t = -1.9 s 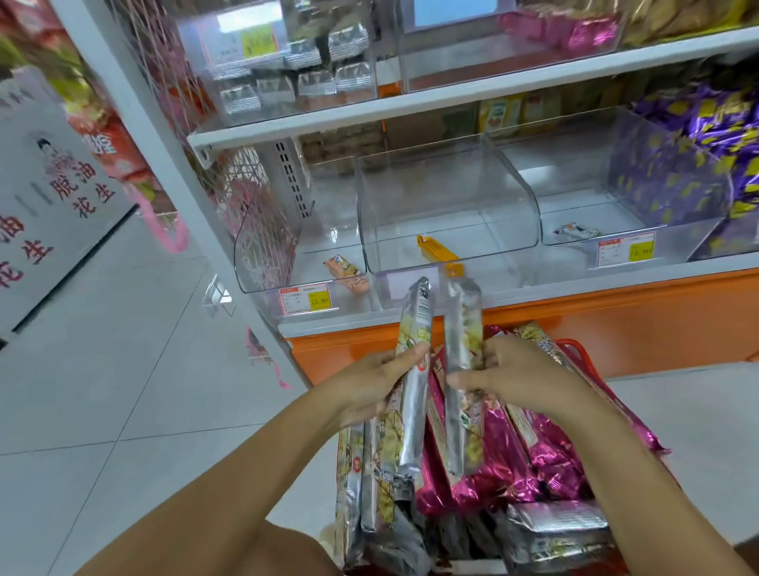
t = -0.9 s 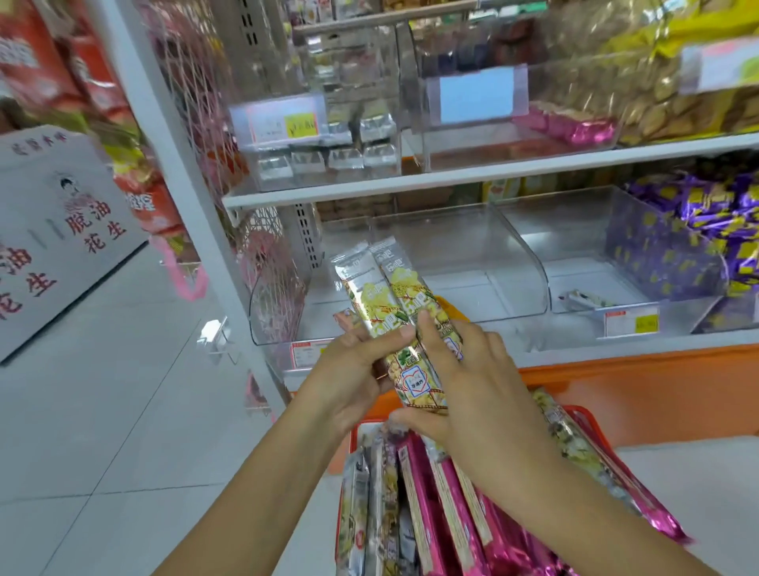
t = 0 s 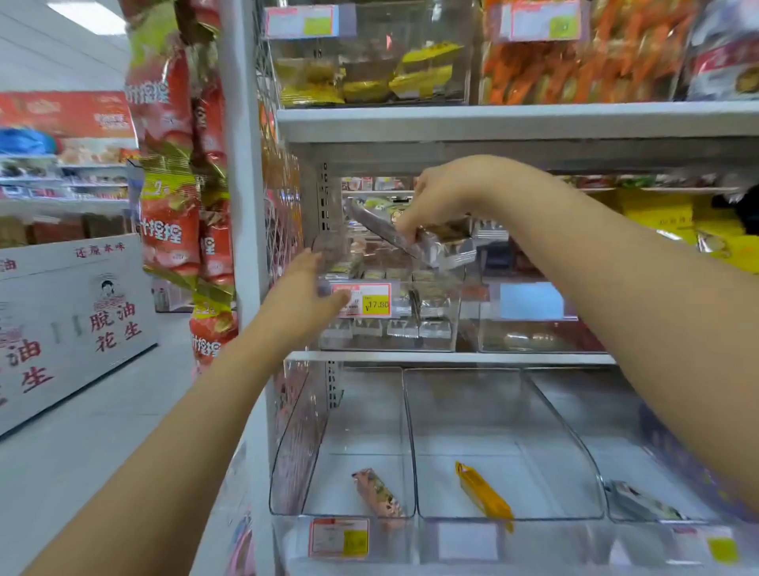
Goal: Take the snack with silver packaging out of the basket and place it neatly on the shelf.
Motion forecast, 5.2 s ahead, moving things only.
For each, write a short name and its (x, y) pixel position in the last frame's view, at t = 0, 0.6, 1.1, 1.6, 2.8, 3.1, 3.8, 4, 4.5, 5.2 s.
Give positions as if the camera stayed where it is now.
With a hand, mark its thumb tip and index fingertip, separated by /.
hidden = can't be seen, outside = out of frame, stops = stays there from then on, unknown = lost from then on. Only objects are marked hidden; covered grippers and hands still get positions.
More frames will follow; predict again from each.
silver snack pack: (401, 238) (362, 261) (366, 268) hidden hidden hidden hidden hidden hidden hidden
silver snack pack: (436, 238) (392, 264) hidden hidden hidden hidden hidden hidden hidden hidden
silver snack pack: outside outside outside outside outside outside outside (501, 547) (496, 353) (411, 258)
silver snack pack: outside outside outside outside outside outside (521, 546) (521, 517) (523, 340) (446, 264)
left hand: (350, 287)/(329, 246) (333, 305)/(319, 252) (333, 300)/(317, 253) (368, 460)/(358, 495) outside outside (513, 545)/(481, 528) (509, 536)/(507, 562) (470, 338)/(477, 373) (349, 295)/(354, 265)
right hand: (400, 237)/(421, 225) (377, 262)/(391, 254) (384, 275)/(384, 262) (393, 353)/(429, 370) outside outside (522, 562)/(511, 519) (523, 537)/(509, 495) (486, 422)/(494, 320) (385, 247)/(394, 235)

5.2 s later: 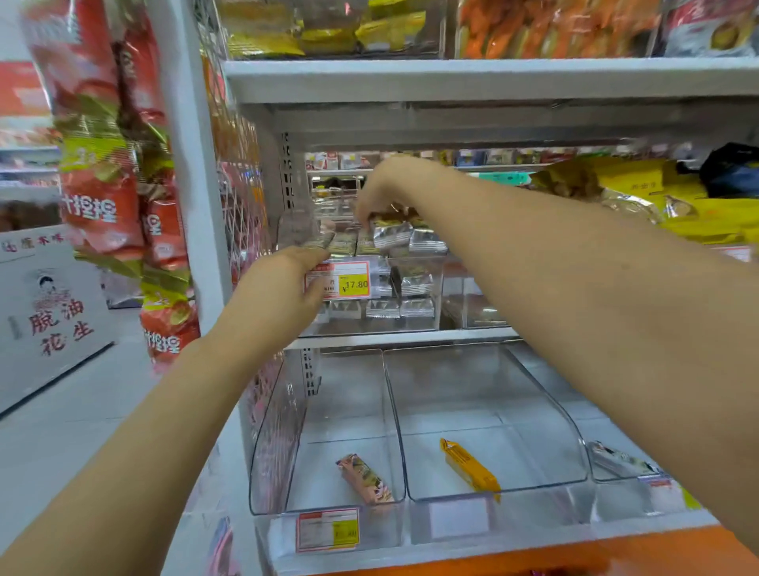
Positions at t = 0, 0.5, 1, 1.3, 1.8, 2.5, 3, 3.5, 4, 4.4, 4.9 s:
silver snack pack: (390, 230) (389, 242) (364, 216) (324, 225) (306, 238) stops
silver snack pack: (427, 235) (410, 261) stops
left hand: (323, 273)/(328, 240) (316, 276)/(326, 245) (315, 276)/(321, 242) (301, 286)/(290, 276) (300, 302)/(296, 276) outside outside outside outside outside outside
right hand: (360, 220)/(369, 208) (365, 231)/(371, 230) (347, 203)/(358, 212) (303, 207)/(320, 214) (320, 210)/(327, 211) outside outside outside outside outside outside

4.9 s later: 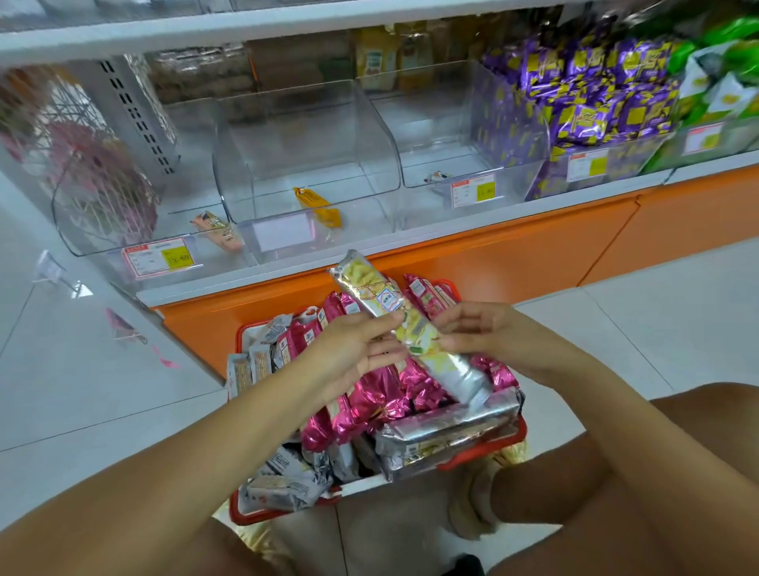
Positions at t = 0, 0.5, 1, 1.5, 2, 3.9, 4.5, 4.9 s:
silver snack pack: (412, 329) (343, 377) (327, 322) (240, 238) (184, 226) (170, 138) outside outside
silver snack pack: (451, 420) (426, 429) (368, 258) (272, 189) (235, 175) (166, 82) outside outside
left hand: (405, 316)/(405, 320) (343, 327)/(342, 321) (316, 281)/(341, 285) (255, 214)/(279, 204) (202, 208)/(222, 203) outside/(89, 97) outside outside
right hand: (439, 346)/(431, 334) (469, 420)/(460, 402) (381, 302)/(408, 266) (300, 248)/(308, 217) (264, 226)/(249, 151) (243, 178)/(199, 76) outside outside

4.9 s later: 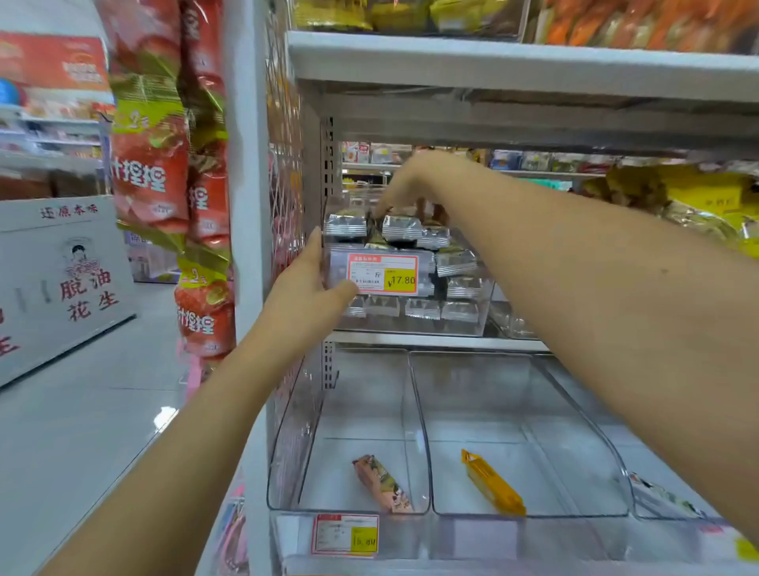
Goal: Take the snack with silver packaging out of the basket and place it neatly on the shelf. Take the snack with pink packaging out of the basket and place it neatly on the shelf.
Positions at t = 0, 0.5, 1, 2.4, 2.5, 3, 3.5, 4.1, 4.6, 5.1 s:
silver snack pack: outside outside outside outside outside outside outside (629, 476) (452, 200) (443, 231)
pink snack pack: outside outside outside outside outside outside outside (671, 370) (617, 193) (569, 227)
left hand: (355, 281)/(345, 232) (418, 340)/(413, 303) outside outside outside outside outside (602, 449)/(603, 465) (449, 163)/(462, 161) (440, 201)/(438, 205)
right hand: (380, 201)/(402, 190) (423, 183)/(449, 205) outside outside outside outside outside outside (639, 165)/(634, 179) (573, 211)/(590, 213)

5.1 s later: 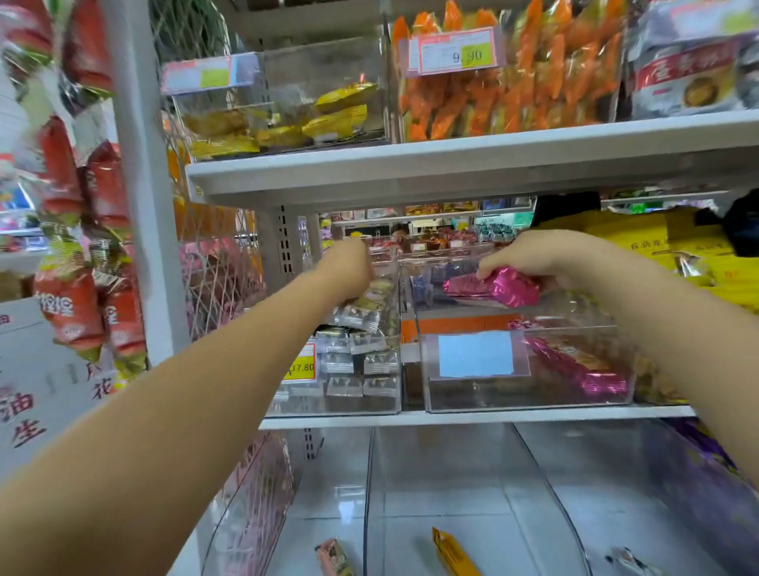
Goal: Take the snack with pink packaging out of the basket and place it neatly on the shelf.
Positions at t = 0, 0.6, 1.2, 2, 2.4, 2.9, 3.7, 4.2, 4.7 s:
silver snack pack: (364, 305) (375, 316) (380, 314) (372, 308) stops
pink snack pack: (492, 286) (479, 313) (447, 381) (443, 391) stops
left hand: (359, 277)/(363, 279) (386, 323)/(394, 299) (393, 304)/(399, 296) outside outside outside outside outside outside
right hand: (475, 277)/(492, 278) (457, 305)/(472, 308) (449, 341)/(454, 356) (473, 513)/(516, 533) outside outside outside outside outside

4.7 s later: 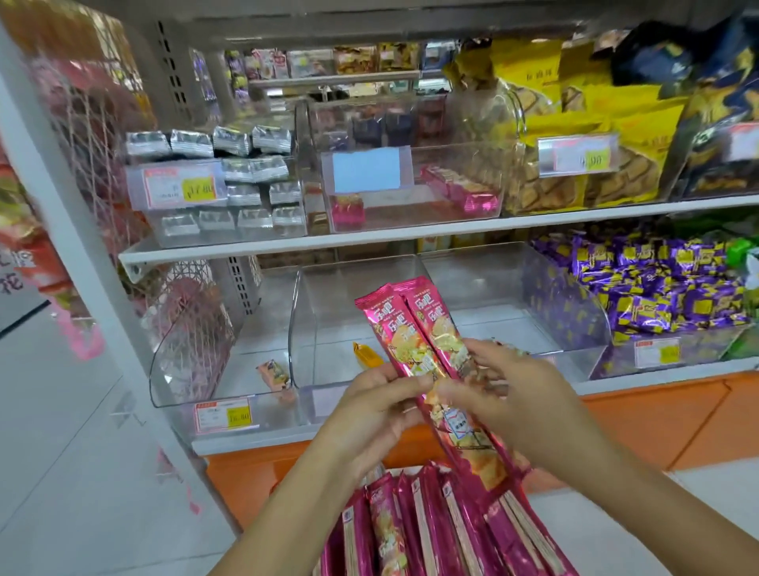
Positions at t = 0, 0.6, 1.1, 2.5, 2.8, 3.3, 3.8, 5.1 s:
pink snack pack: (429, 386) (456, 129) (414, 139) (366, 209) stops
pink snack pack: (460, 362) (488, 125) (448, 135) (396, 206) stops
pink snack pack: (358, 537) (358, 537) (358, 537) (358, 537) (358, 537) outside (390, 509) (393, 328)
pink snack pack: hidden hidden hidden (443, 567) (443, 567) (451, 564) (438, 521) (437, 308)
left hand: (439, 385)/(442, 369) (335, 131)/(344, 108) (316, 143)/(333, 144) (375, 365)/(353, 399) (384, 554)/(359, 569) outside/(357, 566) (421, 509)/(432, 491) (451, 364)/(449, 310)
right hand: (433, 384)/(437, 350) (434, 145)/(450, 94) (398, 153)/(401, 138) (419, 313)/(458, 325) (434, 529)/(471, 531) (423, 558)/(441, 502) (441, 523)/(418, 467) (417, 397)/(456, 289)

